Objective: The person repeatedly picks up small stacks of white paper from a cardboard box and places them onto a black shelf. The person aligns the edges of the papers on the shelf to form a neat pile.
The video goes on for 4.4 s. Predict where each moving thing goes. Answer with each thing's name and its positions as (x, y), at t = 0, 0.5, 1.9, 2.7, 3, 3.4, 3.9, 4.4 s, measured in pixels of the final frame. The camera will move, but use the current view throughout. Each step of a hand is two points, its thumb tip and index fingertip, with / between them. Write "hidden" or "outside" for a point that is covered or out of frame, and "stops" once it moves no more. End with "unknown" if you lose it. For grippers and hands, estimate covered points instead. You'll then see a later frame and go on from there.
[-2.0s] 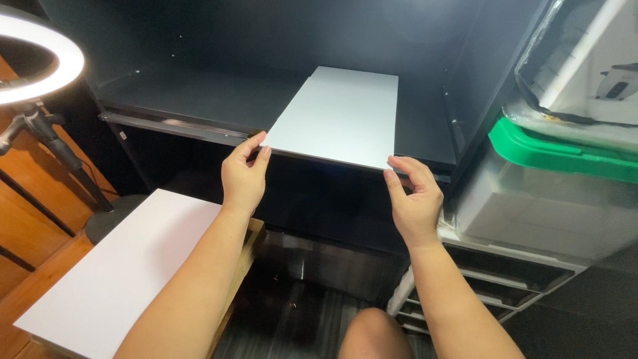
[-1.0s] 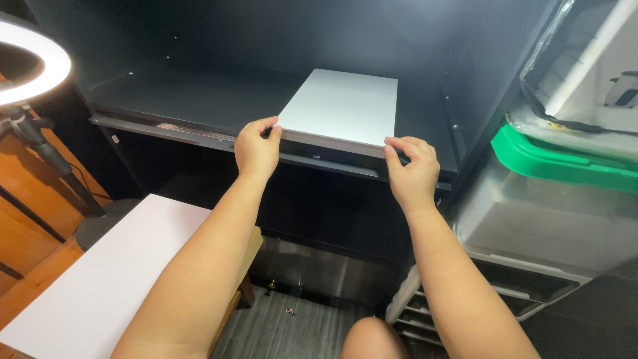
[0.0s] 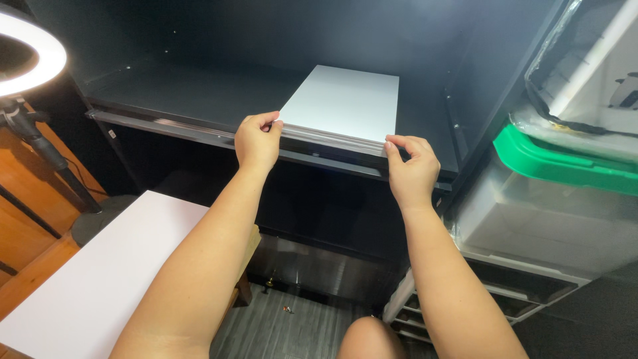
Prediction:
thin stack of white paper: (113, 271) (113, 271) (113, 271) (113, 271) (113, 271) (113, 271) (126, 274) (134, 270)
left hand: (281, 125)/(278, 116) (272, 133)/(265, 120) (112, 338)/(110, 323) (121, 337)/(110, 322) (122, 337)/(110, 323) (121, 338)/(109, 323) (34, 321)/(6, 313) (22, 320)/outside
right hand: (388, 145)/(389, 137) (394, 146)/(403, 131) (199, 285)/(194, 272) (186, 327)/(172, 292) (189, 328)/(173, 292) (190, 329)/(173, 291) (165, 348)/(164, 307) (166, 345)/(169, 306)

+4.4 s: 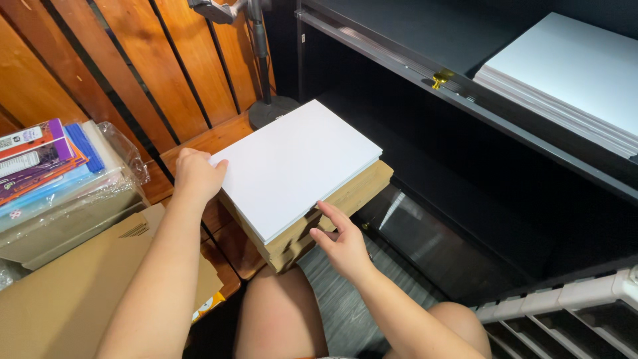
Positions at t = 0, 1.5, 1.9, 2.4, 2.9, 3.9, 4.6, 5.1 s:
thin stack of white paper: (297, 163) (303, 159) (302, 158) (301, 159) (300, 159) (301, 158) (344, 86) (523, 42)
left hand: (225, 164)/(208, 159) (243, 197)/(223, 195) (256, 221)/(239, 214) (260, 231)/(247, 215) (246, 225)/(241, 210) (248, 219)/(243, 204) (274, 168)/(261, 139) (422, 75)/(408, 55)
right hand: (313, 231)/(320, 203) (347, 195)/(354, 183) (365, 170)/(357, 169) (359, 177)/(363, 161) (366, 199)/(366, 183) (362, 203)/(357, 187) (426, 159)/(419, 131) (577, 139)/(581, 121)

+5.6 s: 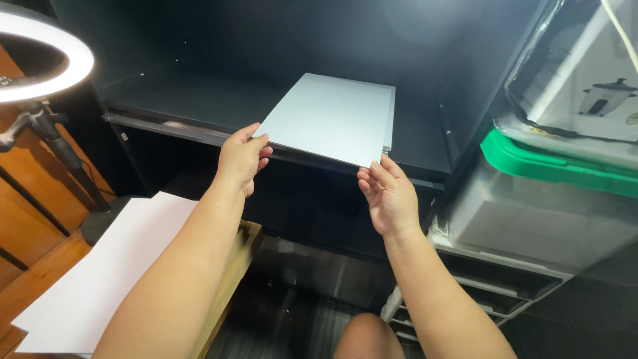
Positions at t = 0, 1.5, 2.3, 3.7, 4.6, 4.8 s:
thin stack of white paper: (332, 116) (339, 115) (346, 107) (347, 106) (346, 114) (346, 114)
left hand: (266, 136)/(256, 127) (272, 137)/(264, 128) (287, 127)/(277, 124) (278, 132)/(279, 124) (43, 355)/(29, 348) outside
right hand: (373, 164)/(374, 156) (376, 164)/(383, 156) (386, 147)/(388, 141) (389, 146)/(392, 138) (252, 260)/(251, 254) (218, 296)/(221, 276)

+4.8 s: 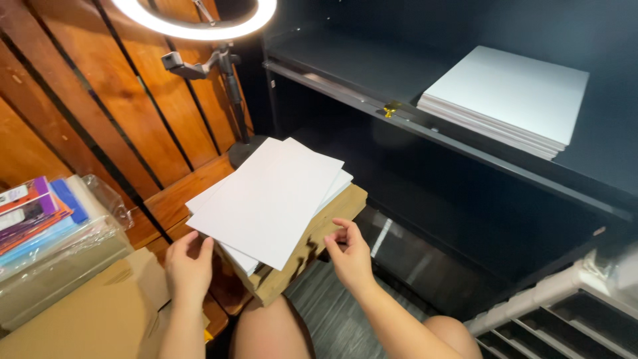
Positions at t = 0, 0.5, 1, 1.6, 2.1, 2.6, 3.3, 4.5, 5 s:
left hand: (208, 239)/(197, 233) (217, 233)/(186, 223) (213, 232)/(195, 217) (214, 232)/(195, 217) (213, 227)/(178, 215) (213, 228)/(186, 216) (210, 235)/(186, 226) (220, 249)/(212, 239) (216, 247)/(211, 234)
right hand: (328, 238)/(333, 222) (282, 250)/(314, 230) (280, 255)/(302, 222) (280, 255)/(301, 222) (280, 256)/(314, 223) (280, 255)/(310, 226) (294, 247)/(309, 226) (326, 230)/(326, 216) (325, 231)/(326, 216)

